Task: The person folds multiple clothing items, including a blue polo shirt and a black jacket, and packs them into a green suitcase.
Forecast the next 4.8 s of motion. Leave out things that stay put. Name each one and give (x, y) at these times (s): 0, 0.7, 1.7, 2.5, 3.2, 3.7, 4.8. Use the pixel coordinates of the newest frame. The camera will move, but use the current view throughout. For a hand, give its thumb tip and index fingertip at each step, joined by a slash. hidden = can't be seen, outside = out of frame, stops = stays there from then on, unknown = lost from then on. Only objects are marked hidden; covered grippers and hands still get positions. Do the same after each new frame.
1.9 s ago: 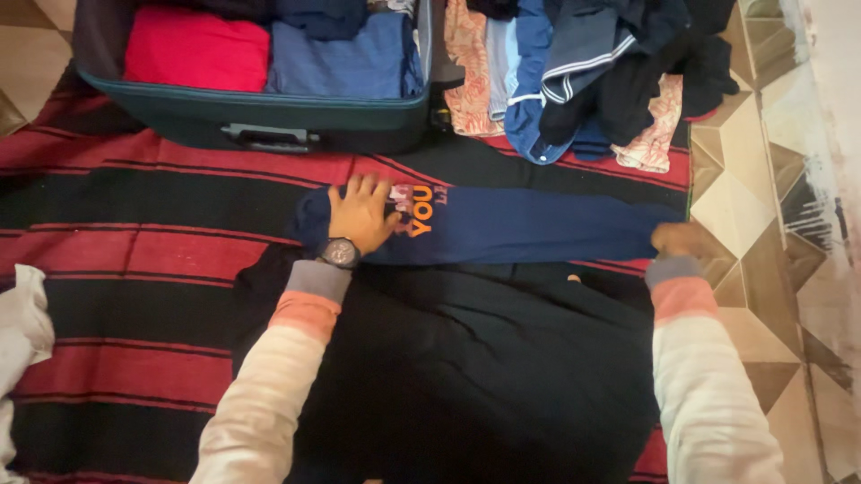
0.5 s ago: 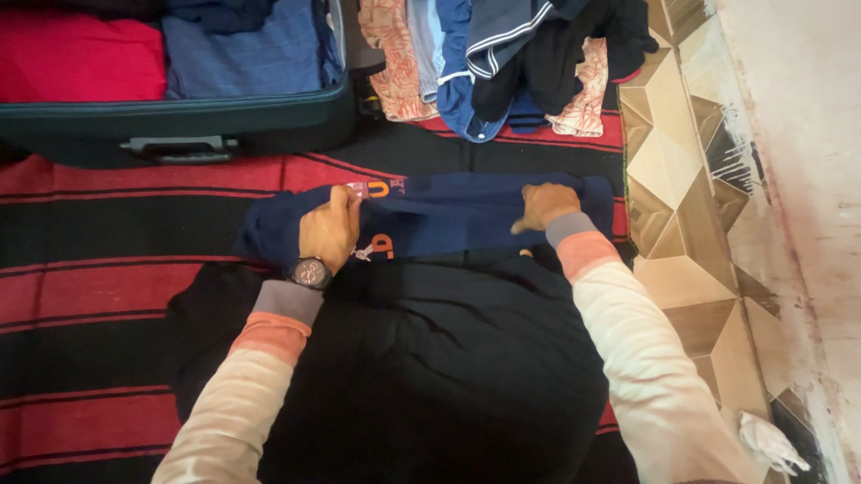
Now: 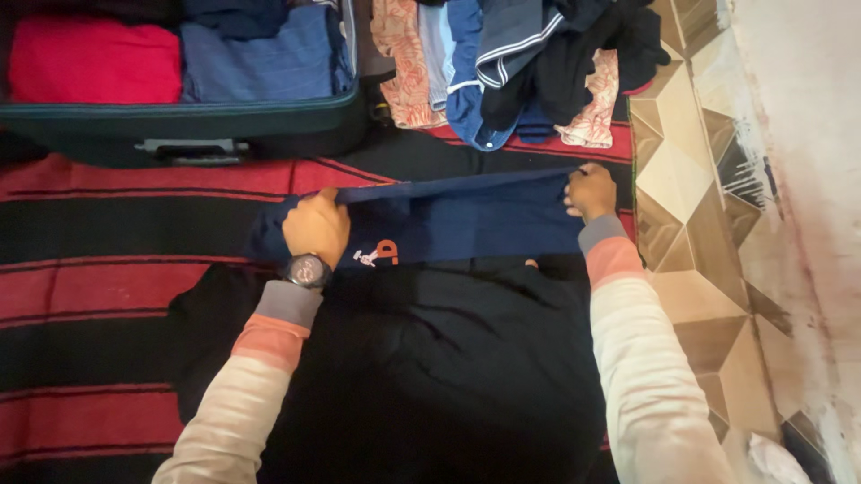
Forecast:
navy YouthBuild t-shirt: (437, 222) (455, 194) (457, 202) (461, 196) (460, 220) (453, 220) (434, 238)
left hand: (338, 201)/(332, 196) (382, 183)/(380, 142) (355, 228)/(356, 213) (346, 264)/(345, 245) (364, 269)/(366, 262) (359, 279)/(349, 266) (364, 234)/(352, 204)
right hand: (574, 170)/(573, 168) (568, 147)/(606, 102) (613, 195)/(612, 182) (663, 223)/(659, 221) (627, 285)/(623, 289) (558, 229)/(566, 219) (483, 273)/(478, 251)

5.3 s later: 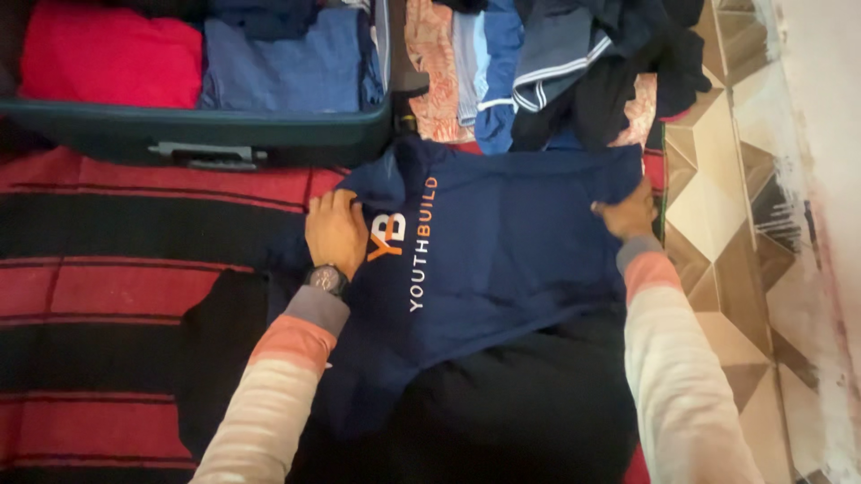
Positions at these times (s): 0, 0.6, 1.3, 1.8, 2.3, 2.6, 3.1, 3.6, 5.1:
left hand: (356, 204)/(353, 197) (346, 186)/(342, 185) (363, 207)/(341, 155) (393, 223)/(372, 171) (389, 224)/(374, 176) (390, 224)/(381, 180) (359, 219)/(328, 172) (357, 232)/(328, 189) (334, 197)/(320, 196)
right hand: (596, 205)/(647, 175) (667, 229)/(679, 236) (439, 209)/(441, 187) (507, 63)/(519, 47) (458, 166)/(462, 152) (450, 118)/(462, 97) (485, 200)/(498, 152) (550, 301)/(577, 259) (546, 221)/(576, 169)

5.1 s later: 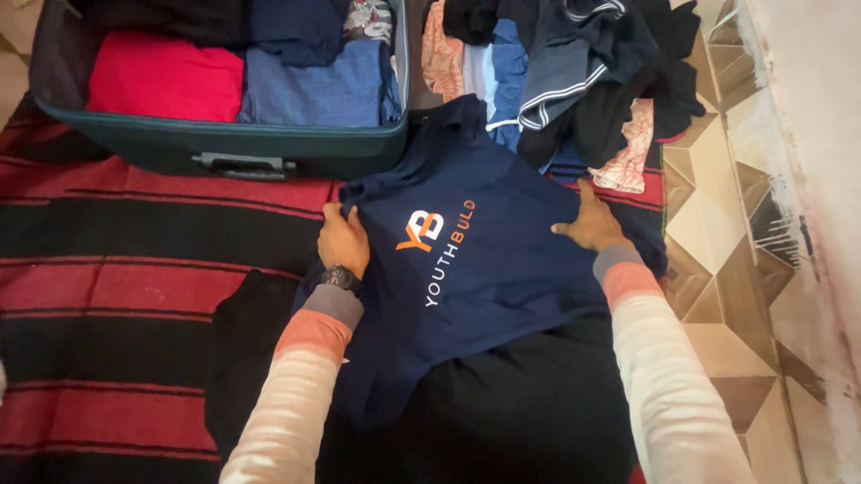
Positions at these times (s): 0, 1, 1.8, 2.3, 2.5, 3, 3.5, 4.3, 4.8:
navy YouthBuild t-shirt: (468, 255) (462, 252) (467, 239) (455, 207) (457, 208) (472, 218) (473, 206) (492, 213) (519, 216)
left hand: (355, 209)/(342, 208) (348, 158)/(343, 159) (376, 240)/(353, 196) (348, 156)/(346, 145) (348, 154)/(343, 140) (383, 251)/(369, 213) (360, 207)/(335, 177) (465, 279)/(473, 267) (462, 268)/(420, 221)
right hand: (555, 231)/(583, 181) (548, 241)/(553, 239) (524, 257)/(533, 229) (599, 170)/(613, 159) (584, 200)/(609, 181) (580, 241)/(612, 214) (574, 239)/(583, 228) (483, 214)/(452, 239) (501, 226)/(503, 217)

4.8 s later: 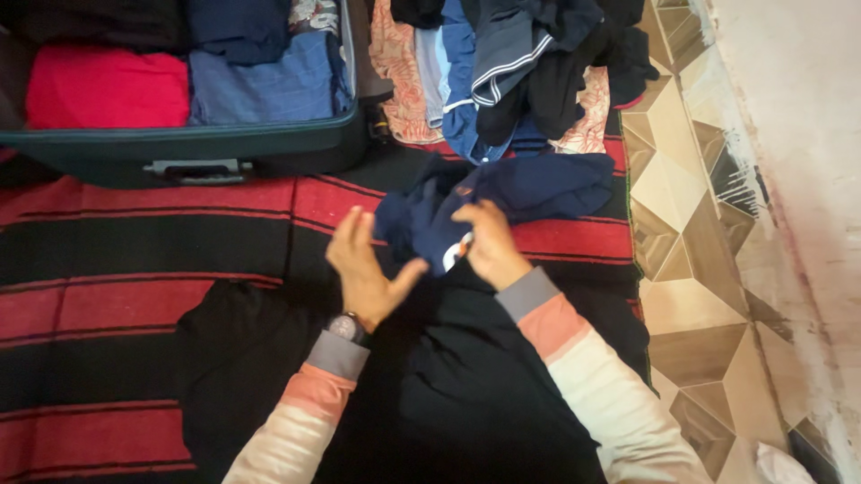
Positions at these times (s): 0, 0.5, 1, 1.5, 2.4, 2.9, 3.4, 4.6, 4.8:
navy YouthBuild t-shirt: (478, 202) (466, 208) (448, 233) (459, 208) (481, 237) (693, 290) (523, 20) outside outside
left hand: (418, 262)/(365, 219) (402, 261)/(400, 240) (401, 265)/(408, 242) (394, 271)/(391, 239) (437, 303)/(456, 271) (559, 300)/(562, 260) (529, 85)/(493, 52) (431, 289)/(426, 268) (430, 291)/(424, 269)
right hand: (460, 214)/(462, 205) (446, 208)/(452, 191) (456, 213)/(428, 229) (514, 180)/(520, 159) (582, 162)/(557, 148) (836, 289)/(852, 267) outside (543, 243)/(542, 233) (522, 245)/(529, 226)

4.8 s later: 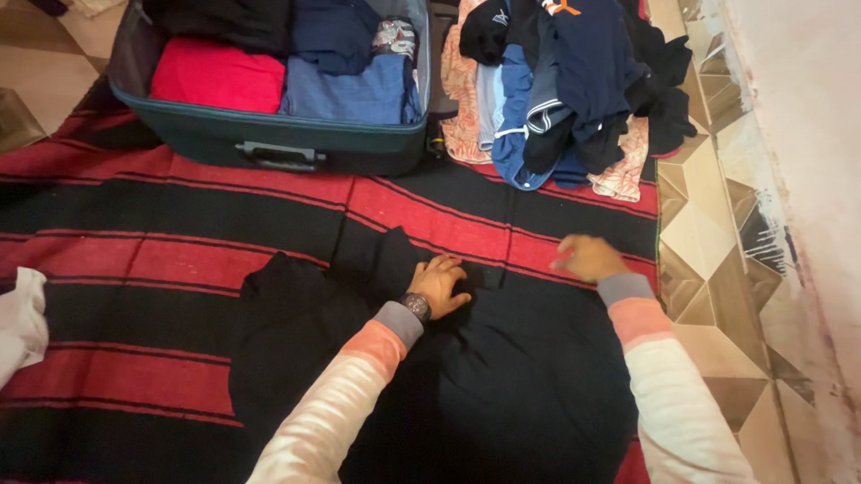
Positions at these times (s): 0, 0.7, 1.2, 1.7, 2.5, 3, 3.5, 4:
small black garment: (218, 23) (218, 23) (218, 23) (227, 42) (478, 132) (454, 216) (489, 241) (474, 240)
left hand: (464, 298)/(461, 277) (406, 130)/(403, 121) (312, 80)/(272, 46) (273, 53)/(226, 69) (456, 168)/(448, 136) (469, 273)/(477, 261) (438, 281)/(435, 251) (441, 263)/(421, 238)
right hand: (555, 267)/(562, 252) (508, 290)/(496, 212) (506, 289)/(492, 211) (504, 283)/(491, 205) (521, 291)/(517, 228) (493, 226)/(482, 221) (535, 240)/(538, 192) (507, 248)/(523, 215)

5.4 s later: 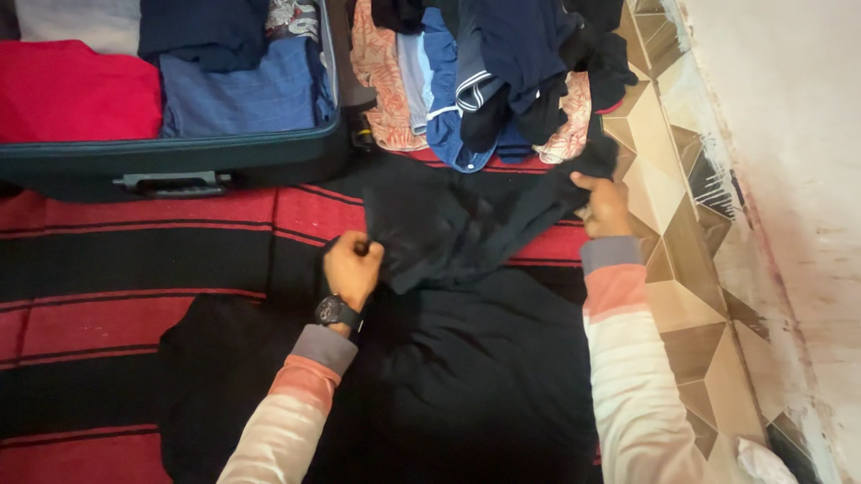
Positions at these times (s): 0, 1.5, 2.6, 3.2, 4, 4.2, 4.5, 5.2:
small black garment: (471, 222) (462, 227) (423, 238) (422, 234) (411, 231) (405, 231) (404, 224) (424, 218)
left hand: (375, 242)/(365, 240) (413, 266)/(397, 236) (362, 268)/(344, 238) (312, 207)/(302, 209) (303, 192)/(299, 190) (302, 193)/(294, 188) (301, 194)/(294, 191) (364, 252)/(345, 236)
right hand: (576, 176)/(580, 167) (429, 225)/(429, 213) (526, 236)/(533, 214) (508, 245)/(520, 219) (469, 273)/(449, 248) (467, 248)/(458, 197) (486, 225)/(495, 176) (515, 221)/(518, 188)

